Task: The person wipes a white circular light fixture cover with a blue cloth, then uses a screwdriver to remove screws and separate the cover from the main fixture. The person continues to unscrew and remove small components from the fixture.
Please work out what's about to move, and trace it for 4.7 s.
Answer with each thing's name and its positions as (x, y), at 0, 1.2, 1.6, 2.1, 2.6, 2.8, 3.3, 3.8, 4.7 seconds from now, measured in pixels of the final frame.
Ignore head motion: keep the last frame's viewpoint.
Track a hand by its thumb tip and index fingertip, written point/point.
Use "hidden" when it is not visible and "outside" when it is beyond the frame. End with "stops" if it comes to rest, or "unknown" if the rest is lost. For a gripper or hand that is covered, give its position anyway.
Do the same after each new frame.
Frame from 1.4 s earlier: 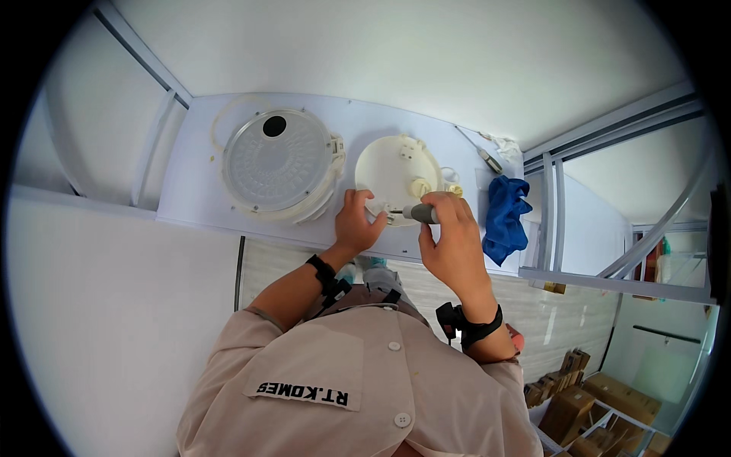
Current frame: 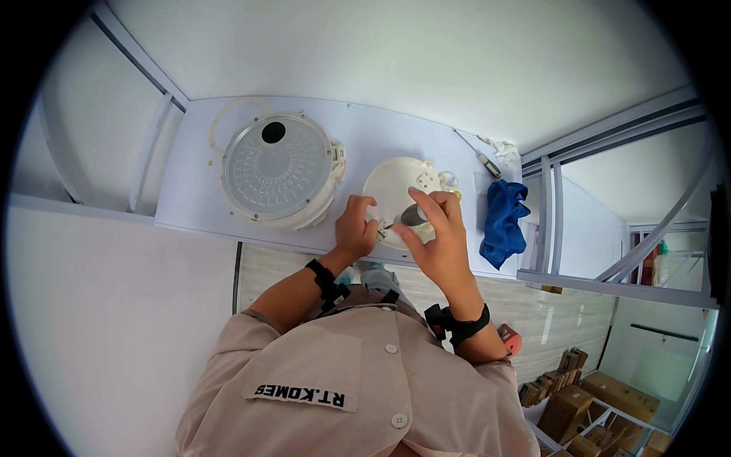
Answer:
gray-handled screwdriver with dark shaft: (409, 217) (429, 202) (440, 201) (423, 248) (437, 243) (454, 237) (419, 256) (454, 239) (447, 231)
left hand: (371, 220)/(373, 204) (380, 217)/(377, 208) (376, 215)/(375, 210) (381, 215)/(372, 191) (370, 211)/(357, 187) (368, 210)/(357, 187) (371, 212)/(362, 189) (372, 212)/(360, 185) (382, 227)/(375, 223)
right hand: (406, 228)/(411, 188) (428, 200)/(470, 173) (443, 198)/(489, 177) (414, 254)/(414, 231) (426, 247)/(432, 232) (441, 236)/(451, 218) (412, 262)/(416, 246) (440, 237)/(452, 222) (433, 230)/(449, 209)

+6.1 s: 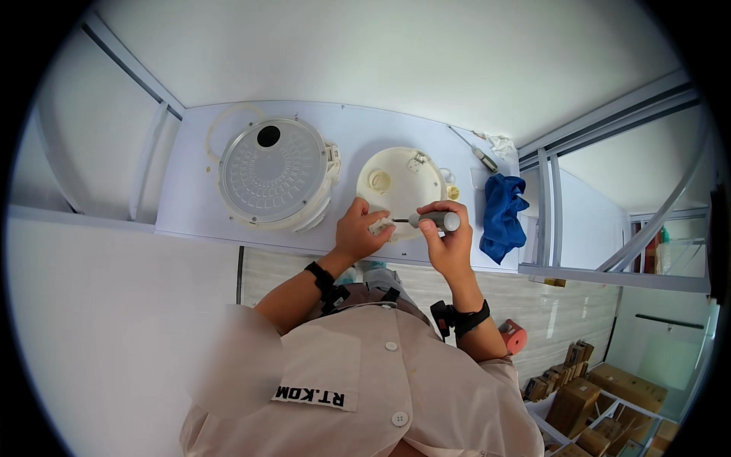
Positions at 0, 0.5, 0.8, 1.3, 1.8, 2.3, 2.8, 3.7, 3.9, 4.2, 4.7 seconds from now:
gray-handled screwdriver with dark shaft: (425, 221) (416, 224) (409, 226) (405, 222) (398, 218) (403, 222) (406, 221) (411, 219) (408, 220) hidden hidden
right hand: (418, 221)/(433, 207) (406, 229)/(425, 200) (402, 236)/(418, 206) (408, 235)/(410, 226) (409, 238)/(407, 214) (404, 238)/(411, 217) (410, 231)/(417, 217) (415, 232)/(416, 213) (409, 235)/(408, 213) (401, 241)/(390, 218) (394, 246)/(385, 224)

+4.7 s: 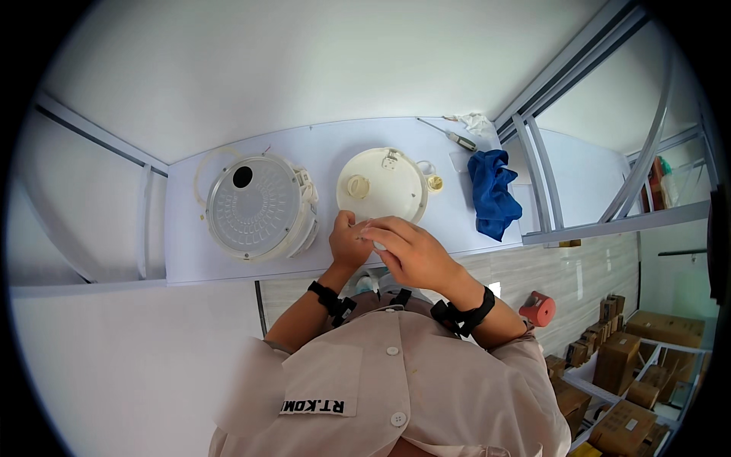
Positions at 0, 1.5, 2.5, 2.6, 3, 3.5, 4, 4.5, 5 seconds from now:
right hand: (382, 250)/(365, 232) (387, 231)/(394, 209) (382, 234)/(378, 212) (378, 235)/(374, 211) (382, 231)/(378, 214) (393, 229)/(383, 208) (397, 230)/(394, 211) (406, 213)/(404, 186) (414, 226)/(414, 206)

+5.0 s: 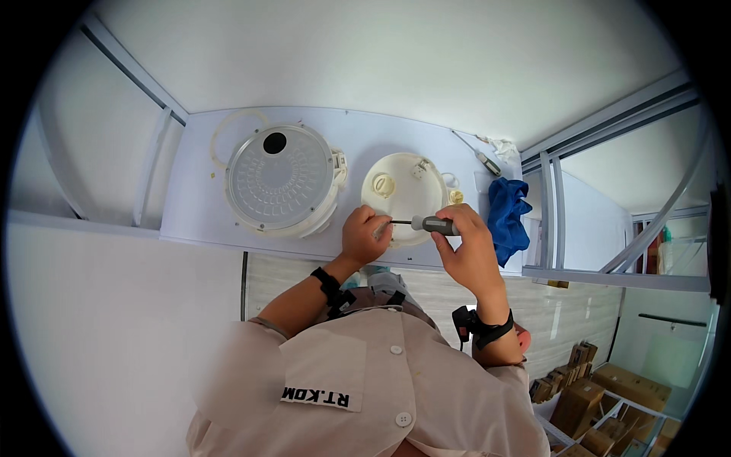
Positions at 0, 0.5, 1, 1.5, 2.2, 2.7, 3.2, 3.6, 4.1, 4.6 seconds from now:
gray-handled screwdriver with dark shaft: (426, 224) (424, 226) (440, 217) (469, 221) (482, 245) (482, 232) (480, 230) (473, 237) (465, 246) (457, 255)
right hand: (435, 235)/(440, 216) (434, 237)/(437, 217) (452, 224)/(463, 206) (486, 224)/(508, 208) (440, 198)/(442, 198) (437, 195)/(439, 195) (435, 195)/(439, 194) (440, 205)/(442, 203) (451, 216)/(460, 208) (445, 227)/(447, 224)

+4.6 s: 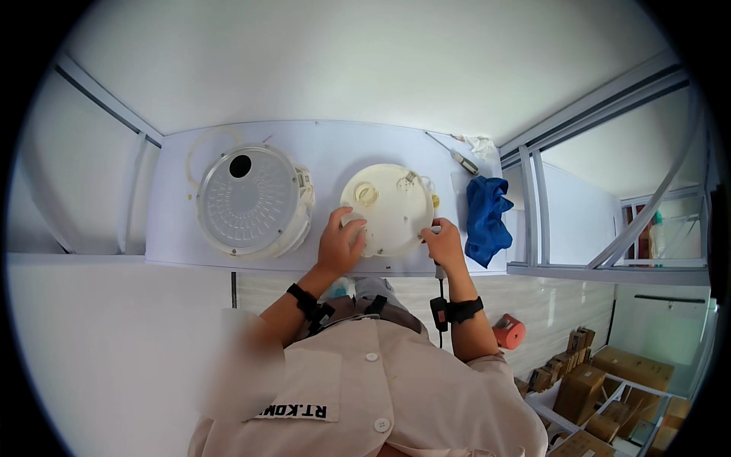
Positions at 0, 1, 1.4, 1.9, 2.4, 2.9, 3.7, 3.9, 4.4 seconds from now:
round cream-white plastic cover: (386, 210) (404, 180) (410, 183) (405, 181) (407, 173) (411, 174) (445, 172) stops
gray-handled screwdriver with dark shaft: (439, 258) (431, 249) (431, 248) (429, 241) (435, 235) (439, 233) (459, 240) stops
bunch of small metal screws: hidden (392, 223) (387, 220) (395, 207) (395, 202) hidden hidden hidden (389, 200)
left hand: (361, 232)/(362, 222) (377, 205)/(361, 188) (374, 190)/(371, 190) (373, 181)/(391, 185) (383, 186)/(401, 189) (403, 195)/(401, 193) (382, 202)/(393, 197) stops
right hand: (424, 231)/(427, 228) (423, 221)/(434, 219) (416, 221)/(434, 217) (408, 230)/(424, 215) (412, 224)/(429, 204) (417, 224)/(433, 203) (444, 218)/(459, 209) (445, 219)/(460, 210) (451, 218)/(462, 209)

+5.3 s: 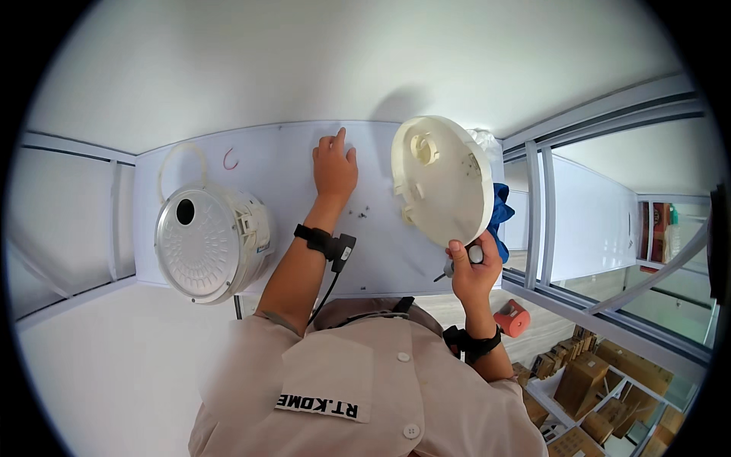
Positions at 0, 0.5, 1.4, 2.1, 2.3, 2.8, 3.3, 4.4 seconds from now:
round cream-white plastic cover: (442, 181) (444, 171) (433, 177) (420, 164) (413, 165) (404, 173) (338, 206) (460, 353)
gray-handled screwdriver with dark shaft: (464, 260) (472, 248) (464, 253) (457, 241) (452, 240) (441, 254) hidden (466, 378)
single small metal screw: (326, 132) (352, 135) hidden hidden hidden hidden hidden (417, 318)
left hand: (352, 151)/(343, 132) (350, 146)/(346, 141) (354, 141)/(349, 130) (358, 176)/(358, 172) (358, 197)/(359, 189) (383, 225)/(378, 196) (363, 276)/(340, 212) (434, 383)/(442, 361)
right hand: (449, 239)/(463, 223) (456, 230)/(470, 211) (445, 234)/(457, 217) (435, 221)/(447, 204) (430, 221)/(441, 204) (414, 237)/(431, 212) (360, 271)/(370, 248) (439, 377)/(462, 365)

